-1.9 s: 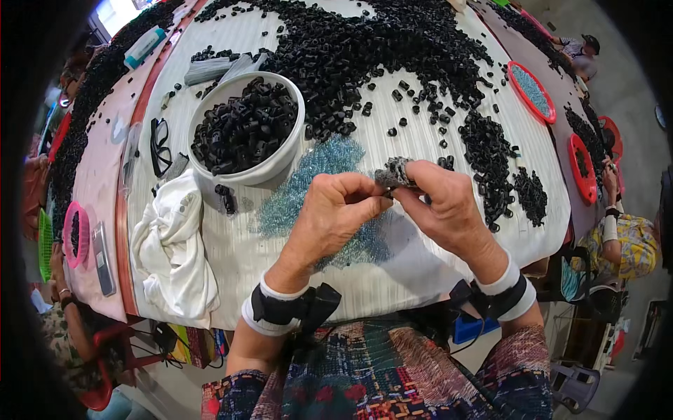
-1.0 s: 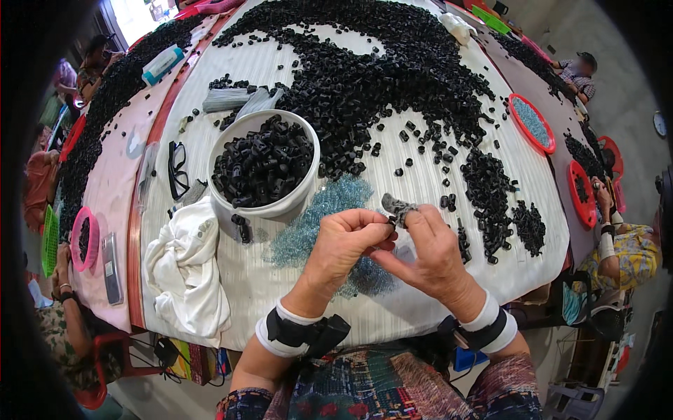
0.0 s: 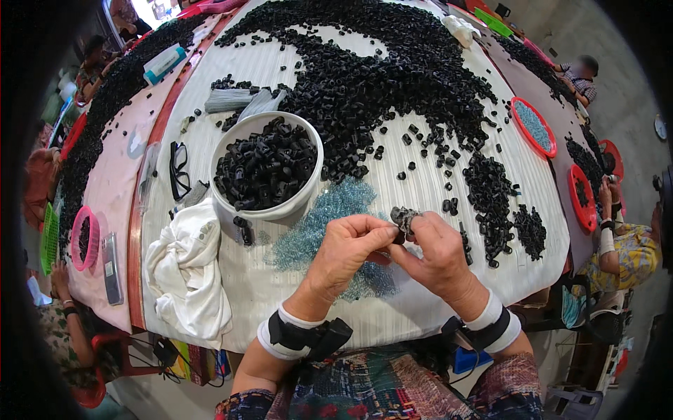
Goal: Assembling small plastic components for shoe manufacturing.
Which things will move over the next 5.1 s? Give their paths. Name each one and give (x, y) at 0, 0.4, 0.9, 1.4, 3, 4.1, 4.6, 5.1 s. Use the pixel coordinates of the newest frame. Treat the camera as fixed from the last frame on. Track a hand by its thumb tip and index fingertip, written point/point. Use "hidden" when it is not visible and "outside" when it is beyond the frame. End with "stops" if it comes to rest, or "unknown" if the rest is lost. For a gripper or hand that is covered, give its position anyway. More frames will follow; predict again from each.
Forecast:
white plastic bowl: (267, 167) (267, 167) (267, 167) (267, 167) (268, 163) (251, 185) (159, 322) (157, 390)
left hand: (392, 234)/(394, 234) (392, 234)/(395, 234) (400, 238)/(403, 238) (385, 215)/(397, 220) (232, 184)/(233, 192) (232, 246)/(216, 212) (147, 343)/(143, 328) (167, 413)/(159, 397)
right hand: (396, 244)/(410, 233) (399, 245)/(414, 237) (405, 250)/(414, 239) (391, 212)/(395, 192) (365, 238)/(374, 242) (371, 284)/(382, 282) (345, 385)/(342, 365) (325, 394)/(322, 378)

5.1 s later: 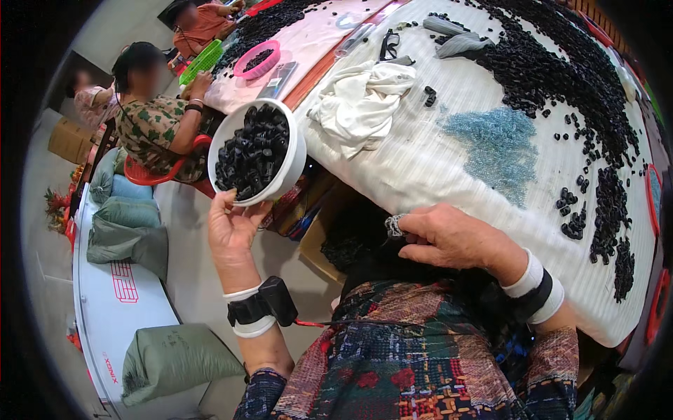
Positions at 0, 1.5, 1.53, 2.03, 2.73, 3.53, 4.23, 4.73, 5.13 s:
white plastic bowl: (257, 152) (304, 217) (304, 217) (304, 203) (252, 181) (447, 58) (463, 70) stops
left hand: (233, 191)/(236, 181) (309, 225)/(288, 223) (311, 225)/(288, 222) (321, 224)/(293, 209) (226, 204)/(231, 206) (407, 53)/(396, 60) (429, 62)/(423, 80) (411, 34)/(410, 41) outside/(455, 0)
right hand: (408, 254)/(417, 238) (417, 244)/(431, 233) (417, 244)/(431, 233) (420, 247)/(432, 232) (418, 246)/(427, 234) (464, 245)/(474, 234) (464, 221)/(473, 214) (466, 223)/(477, 216) (461, 231)/(465, 205)

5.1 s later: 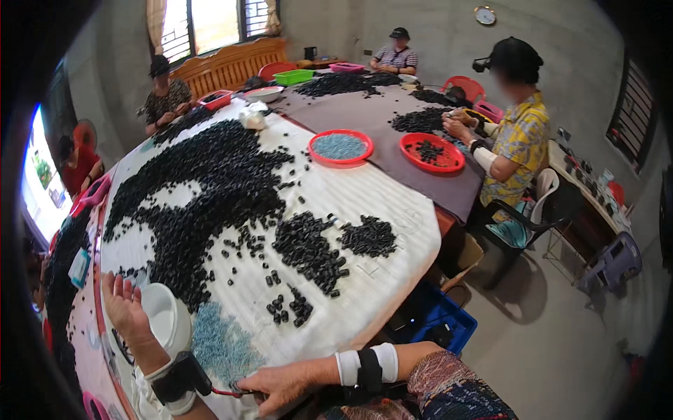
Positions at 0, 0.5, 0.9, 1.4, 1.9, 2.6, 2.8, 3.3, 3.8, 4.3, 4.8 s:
handful of black plastic caps: hidden hidden hidden hidden hidden (209, 284) (229, 293) (254, 296) (245, 306) (248, 293) (231, 299)
left hand: (103, 275)/(110, 271) (134, 287)/(141, 283) (146, 299)/(153, 294) (177, 296)/(187, 298) (188, 299)/(196, 301) (205, 303)/(209, 301) (200, 302)/(205, 300) (203, 296)/(208, 296) (204, 303)/(209, 304) stops
right hand: (267, 417)/(253, 397) (273, 400)/(269, 397) (264, 379)/(260, 366) (284, 305)/(295, 296) (243, 270)/(237, 260) (223, 285)/(215, 275) (244, 292)/(234, 284) (281, 298)/(272, 289) (269, 304)/(261, 297) (265, 339)/(253, 336) (259, 298)/(249, 292)

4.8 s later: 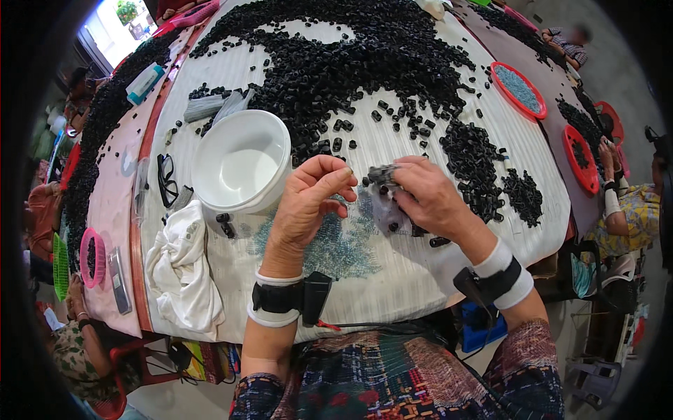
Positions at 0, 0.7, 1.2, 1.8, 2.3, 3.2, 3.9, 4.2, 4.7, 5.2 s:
small black plastic cap: hidden hidden hidden hidden (373, 179) (364, 175) (384, 198) (384, 201) (385, 194) (387, 196)
handful of black plastic caps: (385, 181) (411, 174) stops
left hand: (343, 169)/(347, 170) (350, 175)/(355, 177) (350, 175)/(353, 178) (351, 175)/(353, 176) (355, 180)/(355, 178) (359, 179)/(362, 170) (383, 207)/(382, 193) (385, 209)/(380, 201) (384, 203)/(380, 189) (380, 202)/(379, 191)
right hand: (401, 192)/(395, 179) (410, 229)/(403, 215) (416, 203)/(409, 193) (403, 176)/(398, 164) (391, 190)/(388, 166) (412, 230)/(407, 222) (415, 204)/(413, 190) (405, 206)/(397, 189) (404, 196)/(397, 178) (393, 201)/(383, 193)

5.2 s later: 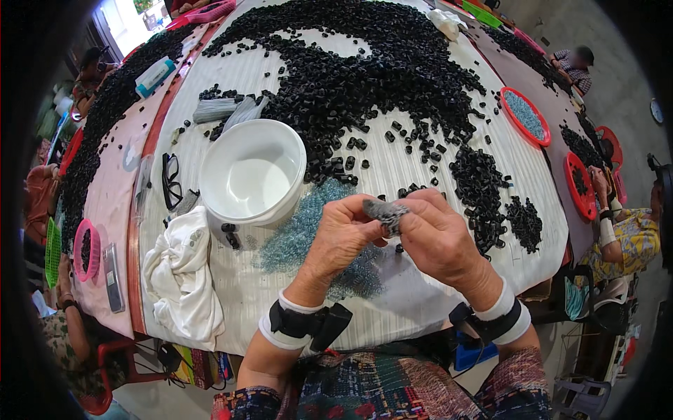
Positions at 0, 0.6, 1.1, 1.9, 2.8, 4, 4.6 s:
small black plastic cap: (398, 219) (400, 221) (397, 216) (386, 200) (397, 213) stops
left hand: (391, 224)/(391, 213) (398, 230)/(399, 219) (396, 226)/(394, 214) (384, 209)/(382, 197) (394, 220)/(392, 210) stops
right hand: (405, 225)/(397, 217) (416, 213)/(417, 197) (410, 215)/(416, 209) (424, 247)/(420, 239) (418, 214)/(426, 201) (411, 215)/(415, 206) unknown

